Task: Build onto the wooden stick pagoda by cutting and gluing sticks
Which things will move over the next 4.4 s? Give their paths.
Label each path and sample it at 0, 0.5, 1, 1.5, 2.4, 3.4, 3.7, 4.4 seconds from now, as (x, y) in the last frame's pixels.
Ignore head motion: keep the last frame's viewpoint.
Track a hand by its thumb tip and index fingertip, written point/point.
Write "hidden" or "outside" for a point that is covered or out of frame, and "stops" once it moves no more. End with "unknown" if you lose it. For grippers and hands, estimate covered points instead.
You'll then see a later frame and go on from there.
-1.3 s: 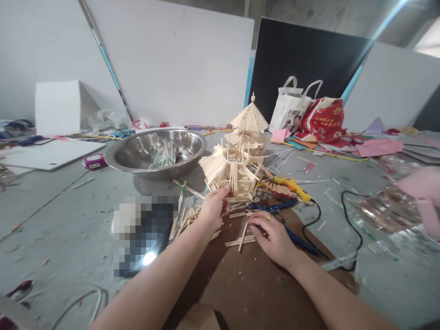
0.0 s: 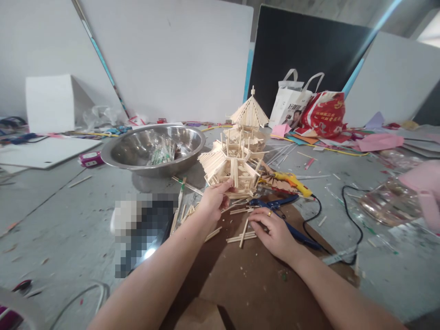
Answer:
blue cutting pliers: (282, 220) (282, 220) (282, 220) (270, 213) (283, 206) (268, 188) stops
right hand: (255, 223)/(249, 222) (255, 224)/(248, 222) (255, 223)/(249, 222) (265, 218)/(261, 203) (294, 213)/(277, 205) (276, 193)/(273, 191) (276, 193)/(276, 193) (275, 190)/(277, 188)

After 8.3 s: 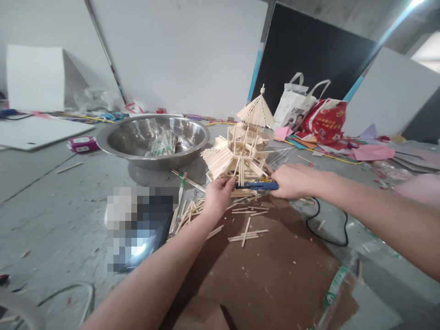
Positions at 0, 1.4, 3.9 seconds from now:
right hand: (273, 190)/(279, 188) (280, 192)/(279, 189) (260, 192)/(270, 181)

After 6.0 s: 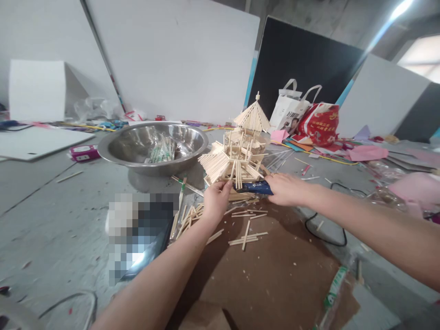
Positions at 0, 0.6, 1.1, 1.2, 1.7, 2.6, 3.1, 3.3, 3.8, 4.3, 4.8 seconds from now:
blue cutting pliers: (263, 188) (262, 189) (262, 190) (262, 190) (263, 189) (276, 226) (273, 232) stops
right hand: (271, 194)/(269, 187) (273, 196)/(267, 188) (270, 194)/(273, 193) (268, 195)/(272, 193) (272, 195)/(269, 188) (273, 231)/(267, 210) (240, 191)/(238, 192) (240, 191)/(239, 193) (240, 191)/(239, 193) (238, 190)/(239, 195) (239, 190)/(241, 198)

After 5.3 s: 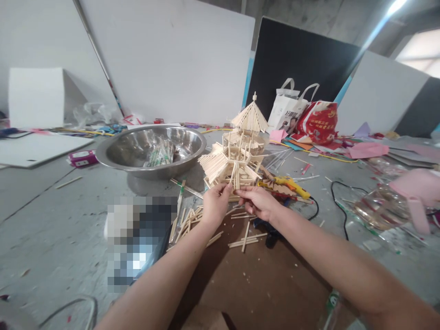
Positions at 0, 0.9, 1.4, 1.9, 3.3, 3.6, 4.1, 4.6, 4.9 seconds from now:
yellow hot glue gun: (291, 185) (291, 185) (291, 185) (291, 185) (291, 185) (289, 184) (298, 173) (308, 155) (299, 148)
right hand: (237, 192)/(234, 193) (232, 216)/(238, 228) (251, 217)/(255, 227) (254, 217)/(257, 225) (289, 185)/(289, 186) (294, 190)/(293, 188) (300, 185)/(298, 184) (301, 167)/(296, 167) (289, 167)/(281, 162)

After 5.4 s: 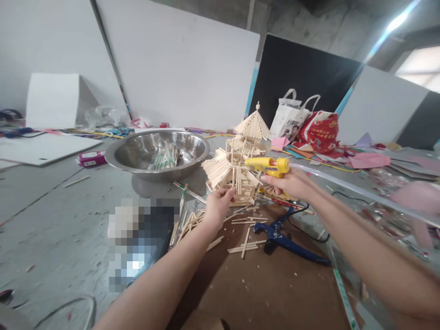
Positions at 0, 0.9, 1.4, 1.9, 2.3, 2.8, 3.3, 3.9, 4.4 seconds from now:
yellow hot glue gun: (271, 166) (258, 170) (259, 170) (261, 170) (260, 182) (258, 183) (261, 182) (271, 175) (265, 169)
right hand: (263, 179)/(269, 187) (254, 180)/(252, 174) (255, 180)/(253, 175) (256, 180)/(256, 178) (258, 195)/(267, 202) (257, 194)/(258, 195) (259, 194)/(260, 193) (262, 186)/(269, 195) (257, 179)/(263, 187)

